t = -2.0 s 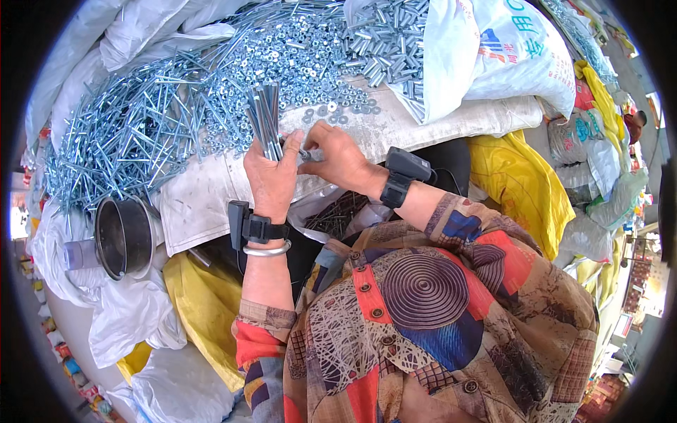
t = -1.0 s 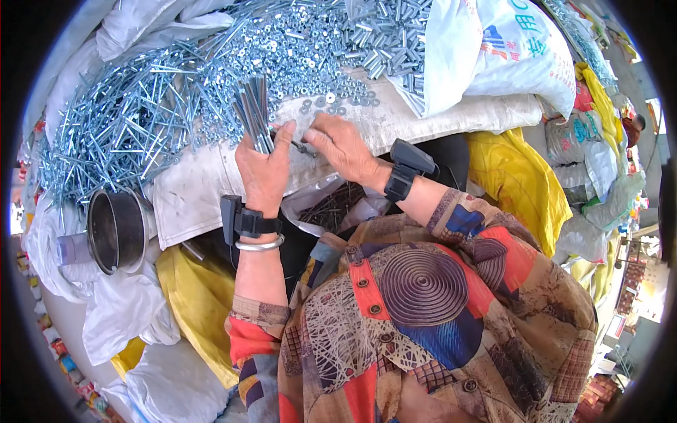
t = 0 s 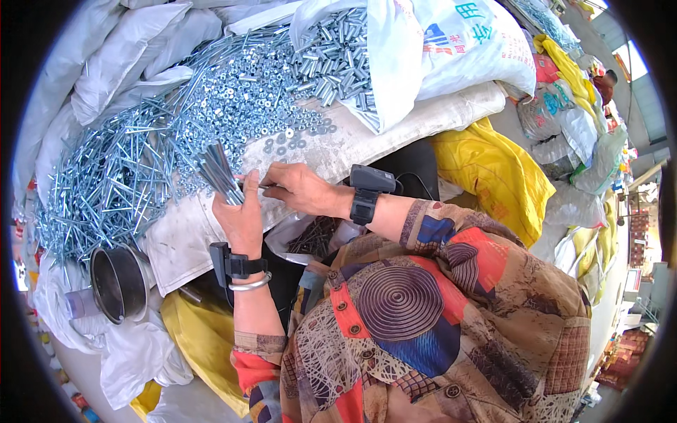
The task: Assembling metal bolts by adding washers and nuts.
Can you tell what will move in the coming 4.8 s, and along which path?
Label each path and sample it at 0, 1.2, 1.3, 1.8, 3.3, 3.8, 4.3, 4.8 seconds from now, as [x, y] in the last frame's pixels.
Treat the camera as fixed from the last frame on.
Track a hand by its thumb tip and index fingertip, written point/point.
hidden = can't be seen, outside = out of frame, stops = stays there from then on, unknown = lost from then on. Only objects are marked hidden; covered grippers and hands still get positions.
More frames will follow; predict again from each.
bundle of long bolts: [222, 176] [241, 195] [246, 194] [257, 196] [238, 223] [208, 240] [210, 240] [215, 237]
long steel bolt: hidden [265, 184] [277, 184] [292, 185] [270, 214] [236, 228] [237, 228] [244, 223]
short metal sleeve: hidden hidden hidden hidden [270, 222] [240, 242] [242, 241] [246, 236]
left hand: [255, 172]/[248, 183] [263, 203]/[267, 215] [268, 204]/[271, 218] [284, 204]/[282, 214] [257, 225]/[268, 238] [230, 238]/[236, 246] [232, 239]/[239, 246] [240, 237]/[243, 244]
right hand: [268, 198]/[264, 182] [324, 127]/[318, 122] [332, 110]/[326, 105] [321, 131]/[325, 135] [299, 159]/[294, 158] [292, 153]/[288, 153] [265, 167]/[261, 165] [261, 173]/[254, 172]

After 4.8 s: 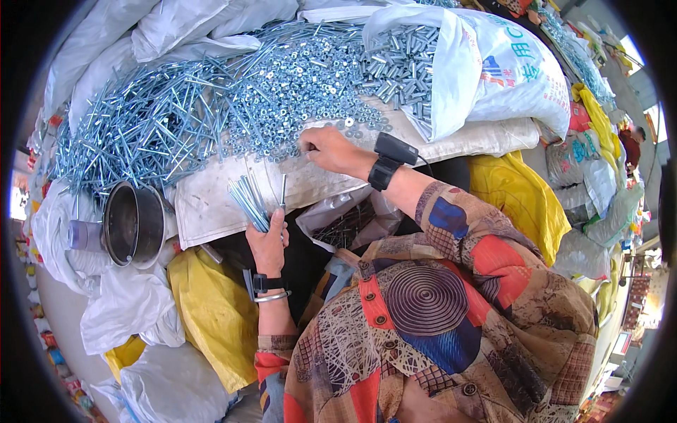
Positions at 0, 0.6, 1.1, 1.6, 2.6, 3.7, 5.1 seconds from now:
bundle of long bolts: [251, 203] [268, 201] [254, 205] [275, 196] [284, 193] [276, 183] [277, 149]
long steel bolt: [284, 196] [305, 192] [290, 189] [307, 181] [316, 175] [321, 183] [310, 168]
short metal sleeve: [282, 209] hidden hidden hidden hidden [319, 194] hidden
flat metal washer: [309, 147] [313, 174] hidden hidden hidden hidden hidden
left hand: [277, 208]/[277, 217] [297, 210]/[290, 221] [285, 208]/[290, 220] [298, 203]/[297, 211] [311, 206]/[308, 212] [298, 189]/[304, 199] [301, 155]/[293, 160]
right hand: [312, 153]/[305, 150] [316, 177]/[312, 169] [307, 142]/[299, 134] [311, 129]/[309, 125] [323, 163]/[315, 161] [323, 174]/[316, 174] [322, 154]/[313, 137]

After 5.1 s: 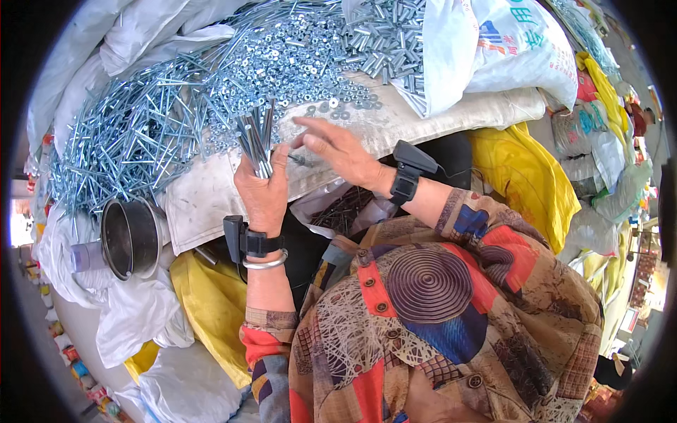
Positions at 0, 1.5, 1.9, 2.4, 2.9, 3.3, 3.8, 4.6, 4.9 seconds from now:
bundle of long bolts: [257, 143] [250, 141] [251, 158] [284, 167] [301, 172] [299, 176] [235, 190] [238, 189] [241, 189]
long steel bolt: [295, 158] [290, 157] [329, 193] hidden hidden hidden hidden hidden hidden
long steel bolt: hidden hidden hidden [323, 159] [341, 161] [337, 166] [264, 172] [267, 171] [270, 171]
short metal sleeve: hidden hidden hidden [383, 58] [354, 125] [345, 142] [268, 181] stops
left hand: [283, 147]/[277, 151] [278, 145]/[273, 154] [281, 163]/[284, 176] [312, 176]/[309, 185] [330, 182]/[326, 192] [326, 185]/[324, 197] [257, 187]/[269, 197] [261, 186]/[271, 197] [263, 187]/[274, 198]
right hand: [305, 143]/[296, 124] [297, 166]/[302, 156] [336, 165]/[339, 153] [380, 80]/[387, 73] [357, 132]/[354, 115] [349, 149]/[350, 131] [287, 160]/[281, 142] [361, 126]/[346, 115] [369, 114]/[358, 108]

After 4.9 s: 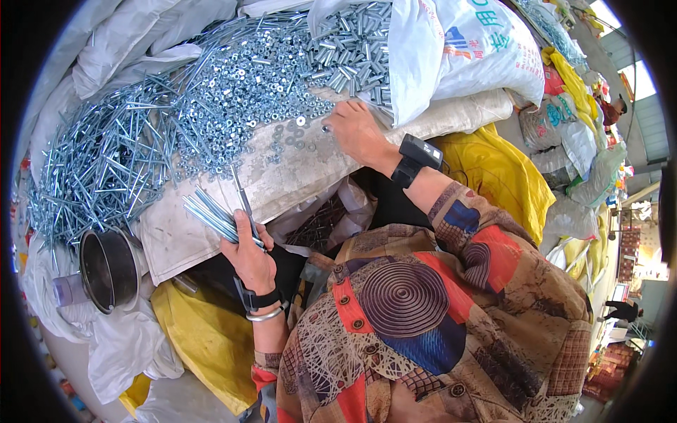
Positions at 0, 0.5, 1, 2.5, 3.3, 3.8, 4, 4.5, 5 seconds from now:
bundle of long bolts: [214, 215] [214, 217] hidden [237, 213] [239, 211] [241, 210] [242, 210] [247, 209] [247, 203]
long steel bolt: [241, 195] [242, 196] hidden [267, 196] [273, 196] [276, 194] [277, 194] [282, 193] [284, 195]
short metal sleeve: [244, 201] [245, 203] hidden [268, 204] [274, 204] [276, 204] [277, 203] [282, 202] [283, 211]
flat metal washer: hidden hidden hidden [270, 159] [273, 186] [275, 192] [275, 193] [282, 193] [282, 202]
right hand: [337, 129]/[325, 124] [325, 127]/[323, 120] [309, 150]/[306, 145] [283, 155]/[277, 152] [294, 178]/[282, 172] [324, 123]/[317, 120] [323, 129]/[317, 125] [289, 163]/[283, 157] [282, 198]/[280, 197]

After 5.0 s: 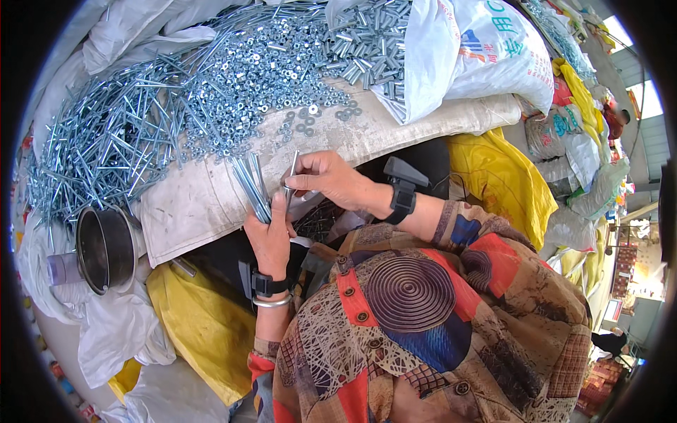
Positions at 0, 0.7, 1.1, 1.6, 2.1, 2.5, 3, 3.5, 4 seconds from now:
bundle of long bolts: [253, 188] [217, 168] [239, 152] [236, 143] [235, 140] [234, 139] [233, 141] [231, 137] [229, 171]
long steel bolt: [291, 182] [275, 151] [265, 157] [263, 154] [266, 156] [264, 153] [263, 156] [273, 159] hidden
left hand: [279, 194]/[281, 208] [253, 170]/[252, 173] [271, 157]/[264, 158] [272, 148]/[259, 155] [269, 146]/[257, 153] [270, 145]/[258, 153] [269, 146]/[257, 152] [265, 141]/[256, 147] [250, 174]/[259, 188]
right hand: [289, 184]/[287, 183] [281, 163]/[284, 155] [274, 174]/[280, 157] [282, 172]/[272, 131] [286, 136]/[271, 119] [289, 128]/[277, 111] [280, 149]/[274, 130] [271, 168]/[281, 155] [330, 246]/[326, 199]

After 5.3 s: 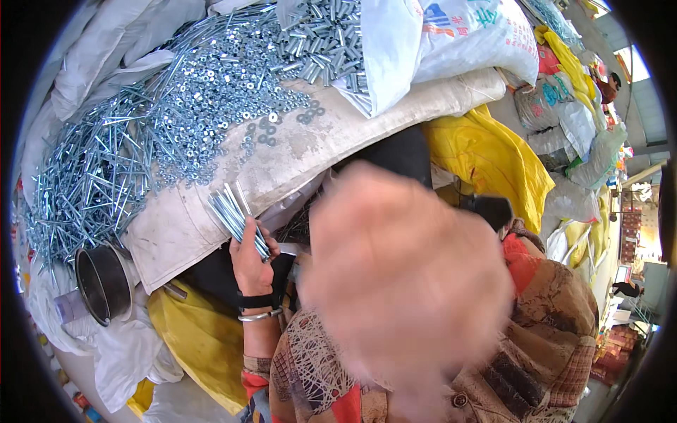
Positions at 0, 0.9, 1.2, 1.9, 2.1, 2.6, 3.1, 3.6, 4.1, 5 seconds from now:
bundle of long bolts: [235, 217] [237, 215] [242, 209] [230, 219] [226, 219] [218, 224] [213, 226] [214, 224] [217, 223] [229, 219]
long steel bolt: hidden [262, 202] [274, 196] [271, 220] [267, 217] [255, 215] [246, 217] [248, 216] [251, 215] [262, 203]
short metal sleeve: hidden [319, 61] [276, 147] [270, 205] [269, 226] [258, 234] [251, 236] [253, 234] [256, 233] hidden
left hand: [250, 218]/[258, 225] [260, 221]/[265, 229] [271, 217]/[271, 227] [250, 223]/[264, 237] [247, 223]/[262, 238] [237, 224]/[252, 237] [232, 227]/[247, 239] [237, 225]/[249, 237] [242, 224]/[252, 234] [257, 218]/[259, 231]
right hand: [398, 386]/[370, 357] [311, 90]/[308, 87] [282, 135]/[278, 137] [276, 192]/[276, 192] [271, 203]/[273, 204] [277, 142]/[279, 138] [277, 144]/[275, 138] [259, 143]/[259, 144] [258, 145]/[254, 145] [269, 160]/[263, 153]

